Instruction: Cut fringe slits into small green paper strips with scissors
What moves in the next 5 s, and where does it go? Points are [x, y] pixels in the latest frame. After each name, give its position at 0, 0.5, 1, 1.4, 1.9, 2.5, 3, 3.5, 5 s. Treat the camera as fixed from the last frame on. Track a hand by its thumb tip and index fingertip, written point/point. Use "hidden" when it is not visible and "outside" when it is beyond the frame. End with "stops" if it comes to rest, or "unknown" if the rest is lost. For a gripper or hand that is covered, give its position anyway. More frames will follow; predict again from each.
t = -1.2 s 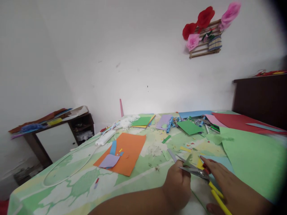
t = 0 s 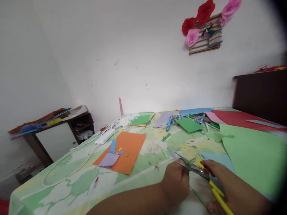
small green paper strip: [189, 162] [190, 159] [186, 156] [187, 155] [187, 155] [186, 157] [188, 158] [186, 159] [187, 156]
left hand: [189, 167]/[201, 163] [190, 164]/[192, 176] [187, 161]/[187, 169] [189, 162]/[187, 173] [186, 164]/[186, 173] [186, 164]/[186, 173] [188, 165]/[191, 173] [186, 167]/[186, 172] [189, 169]/[191, 172]

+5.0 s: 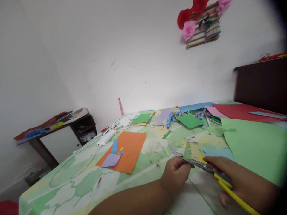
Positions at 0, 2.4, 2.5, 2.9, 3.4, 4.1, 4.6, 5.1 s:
yellow-handled scissors: [210, 170] [211, 171] [210, 171] [210, 169] [212, 171] [211, 171] [211, 164] [213, 158]
small green paper strip: [187, 152] [193, 157] [193, 156] [189, 152] [188, 159] [187, 159] [186, 143] [194, 145]
left hand: [190, 165]/[192, 168] [193, 163]/[194, 173] [192, 163]/[194, 172] [190, 162]/[191, 169] [191, 160]/[199, 170] [193, 159]/[194, 170] [180, 156]/[180, 160] [191, 153]/[188, 152]

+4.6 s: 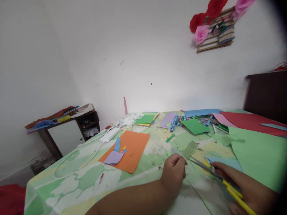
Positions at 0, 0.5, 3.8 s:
yellow-handled scissors: [215, 174] [219, 168] hidden
small green paper strip: [190, 149] [198, 152] [202, 181]
left hand: [184, 161]/[184, 166] [197, 160]/[193, 159] [198, 185]/[195, 185]
right hand: [225, 200]/[211, 165] [224, 194]/[209, 161] unknown

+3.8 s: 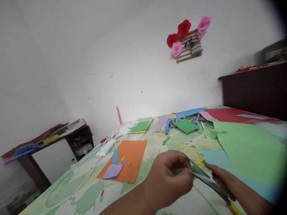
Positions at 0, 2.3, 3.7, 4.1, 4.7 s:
small green paper strip: [191, 170] [179, 155] [182, 165] [183, 163] [182, 159]
left hand: [188, 174]/[186, 174] [180, 154]/[177, 155] [191, 169]/[176, 163] [190, 166]/[174, 160] [189, 165]/[176, 156]

